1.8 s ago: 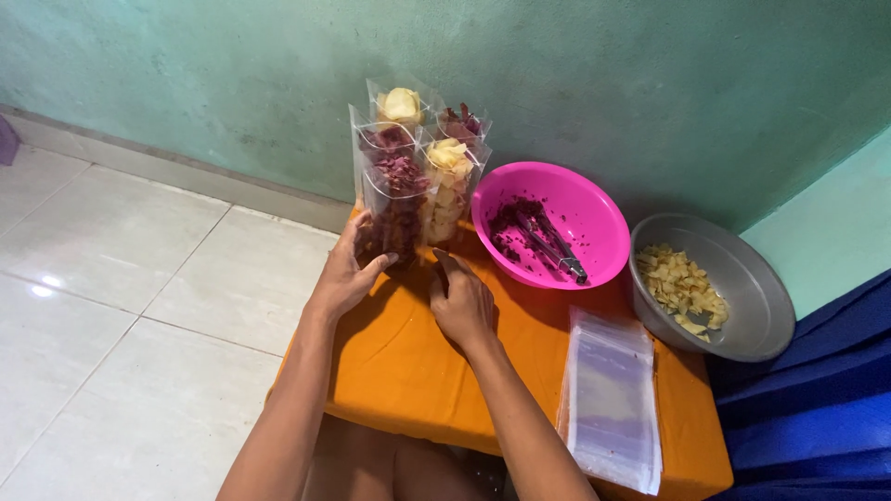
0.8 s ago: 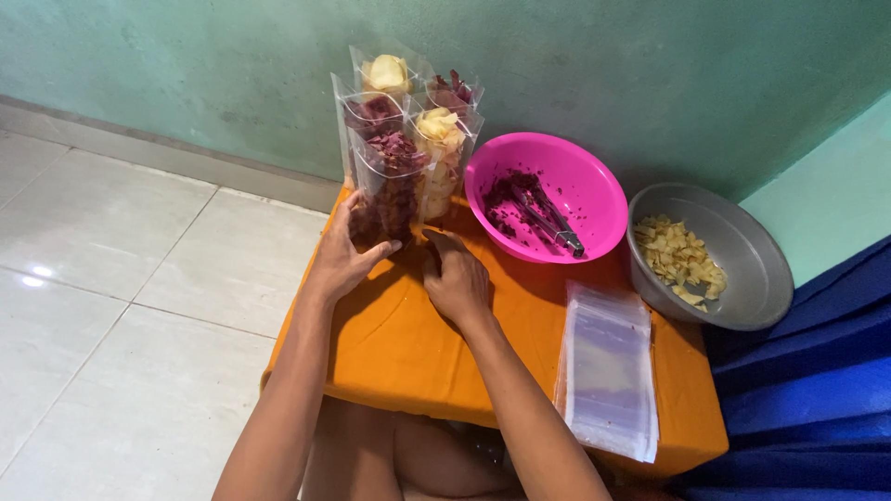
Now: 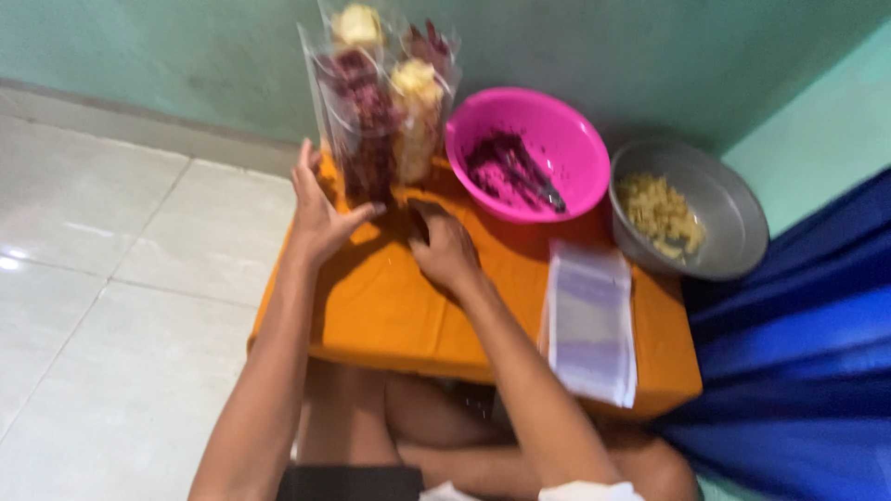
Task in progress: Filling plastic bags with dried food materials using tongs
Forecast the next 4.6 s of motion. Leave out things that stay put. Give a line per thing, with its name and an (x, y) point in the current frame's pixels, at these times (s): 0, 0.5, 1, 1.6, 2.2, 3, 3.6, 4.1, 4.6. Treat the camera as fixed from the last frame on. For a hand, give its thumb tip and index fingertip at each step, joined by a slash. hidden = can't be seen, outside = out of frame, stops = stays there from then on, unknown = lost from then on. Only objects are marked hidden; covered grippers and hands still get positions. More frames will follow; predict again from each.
metal tongs: (532, 178) (532, 178) (532, 178) (532, 178) (525, 170) (566, 187) (583, 217) (554, 226) (553, 220)
left hand: (379, 212)/(305, 141) (451, 296)/(418, 241) (467, 300)/(450, 281) (487, 272)/(480, 265) (480, 183)/(476, 186) (471, 183)/(475, 176) (464, 177)/(468, 170) stops
right hand: (411, 227)/(405, 202) (485, 290)/(486, 258) (499, 304)/(506, 277) (505, 305)/(505, 275) (532, 198)/(545, 175) (591, 212)/(588, 178) (607, 247)/(610, 229) (594, 251)/(584, 246) (596, 228)/(600, 263)

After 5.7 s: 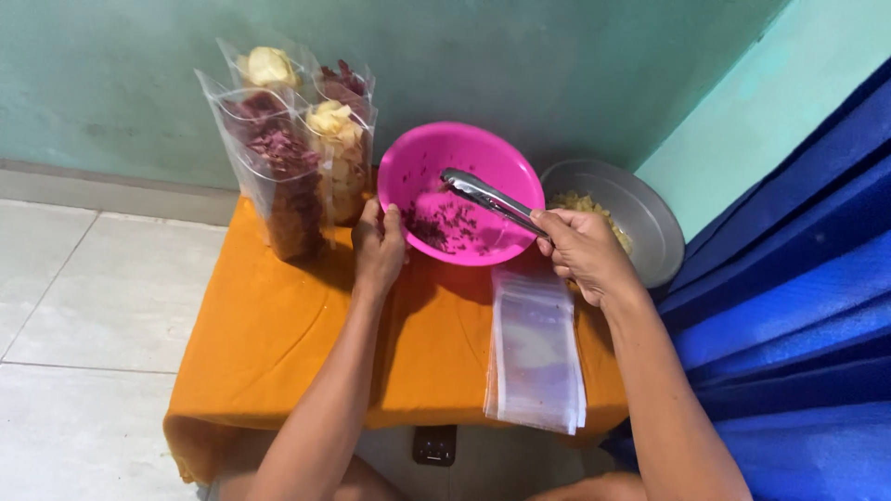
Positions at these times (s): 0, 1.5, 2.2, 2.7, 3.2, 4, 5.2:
metal tongs: (494, 202) (385, 77) (507, 224) (508, 237) (642, 232) (630, 246) (518, 151)
left hand: (389, 209)/(398, 213) (296, 34)/(323, 89) (420, 243)/(405, 247) (424, 242)/(414, 260) (480, 270)/(470, 285) (498, 272)/(486, 293) (370, 157)/(389, 137)
right hand: (531, 214)/(526, 230) (408, 101)/(416, 94) (531, 246)/(531, 242) (522, 268)/(529, 243) (655, 256)/(675, 244) (645, 261)/(654, 258) (549, 184)/(558, 171)

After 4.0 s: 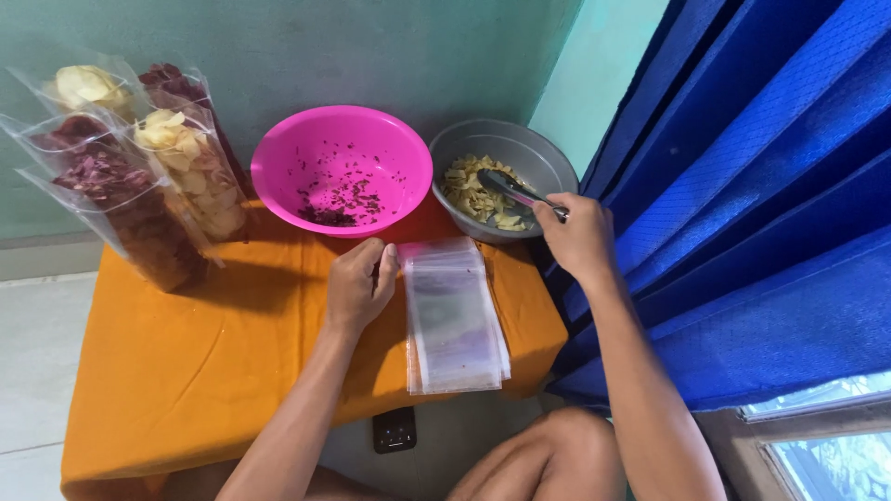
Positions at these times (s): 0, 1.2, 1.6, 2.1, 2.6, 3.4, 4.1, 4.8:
metal tongs: (521, 193) (366, 122) (517, 200) (513, 199) (401, 137) (395, 126) (519, 202) (354, 115)
left hand: (388, 248)/(384, 271) (167, 161)/(196, 134) (371, 240)/(387, 232) (367, 249)/(384, 242) (168, 147)/(181, 110) (248, 164)/(258, 129) (396, 215)/(405, 198) (166, 117)/(171, 87)
right hand: (535, 205)/(546, 200) (405, 149)/(415, 134) (532, 210)/(546, 199) (527, 210)/(535, 205) (440, 158)/(439, 149) (424, 147)/(435, 133) (531, 210)/(540, 204) (400, 139)/(398, 131)

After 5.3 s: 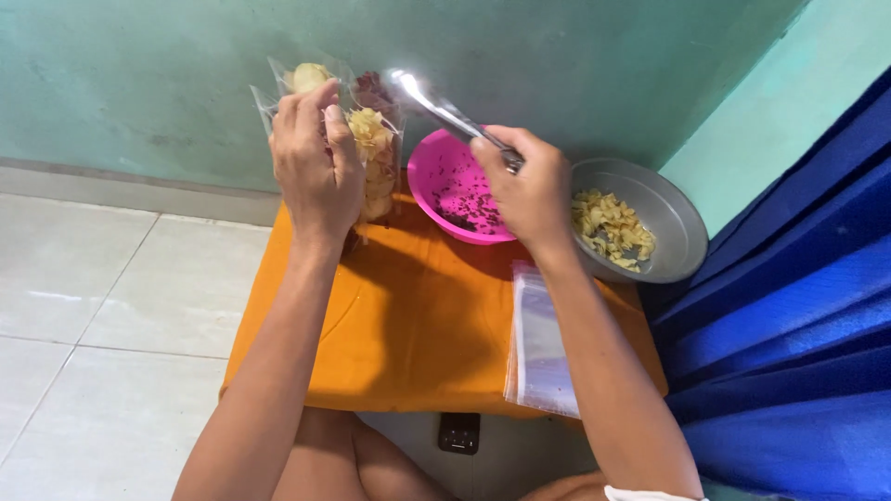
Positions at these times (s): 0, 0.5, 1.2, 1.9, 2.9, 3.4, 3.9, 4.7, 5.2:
metal tongs: (451, 118) (632, 257) (636, 258) (640, 259) (640, 259) (640, 259) (640, 259) (633, 234) (642, 232)
left hand: (331, 116)/(336, 84) (568, 229)/(573, 205) (737, 307)/(698, 251) (715, 326)/(695, 270) (591, 292)/(604, 295) (525, 273)/(534, 297) (546, 263)/(547, 274) (595, 258)/(600, 246) (595, 259)/(596, 254)
right hand: (481, 145)/(482, 136) (634, 262)/(655, 253) (645, 285)/(651, 250) (670, 295)/(650, 264) (686, 302)/(668, 283) (612, 305)/(605, 301) (622, 320)/(618, 314) (644, 251)/(656, 230) (659, 245)/(671, 224)

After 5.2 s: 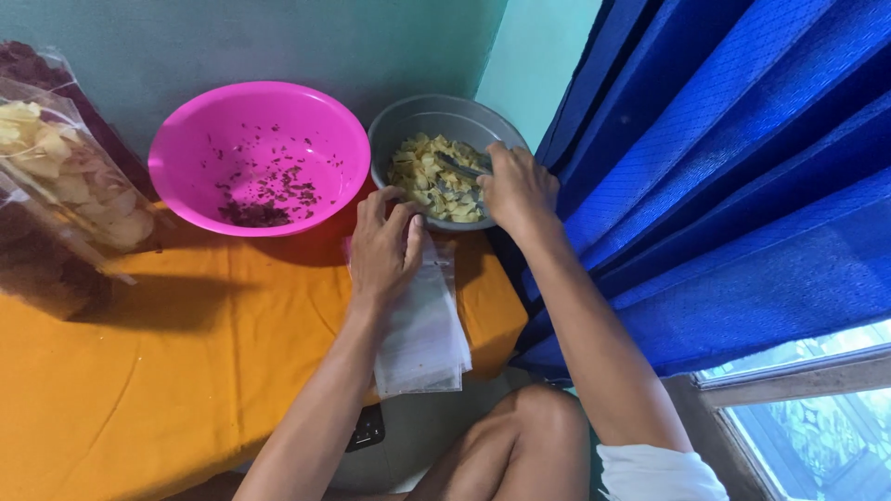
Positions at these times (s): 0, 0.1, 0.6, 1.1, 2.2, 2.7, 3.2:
metal tongs: (462, 171) (458, 172) (475, 180) (471, 177) (24, 109) (23, 102) (82, 112)
left hand: (416, 219)/(419, 211) (415, 219)/(419, 212) (414, 219)/(418, 209) (365, 200)/(375, 180) outside outside outside
right hand: (483, 180)/(490, 154) (478, 181)/(483, 158) (490, 191)/(497, 165) (493, 190)/(506, 161) (86, 134)/(89, 81) (89, 131)/(86, 75) (144, 141)/(147, 82)

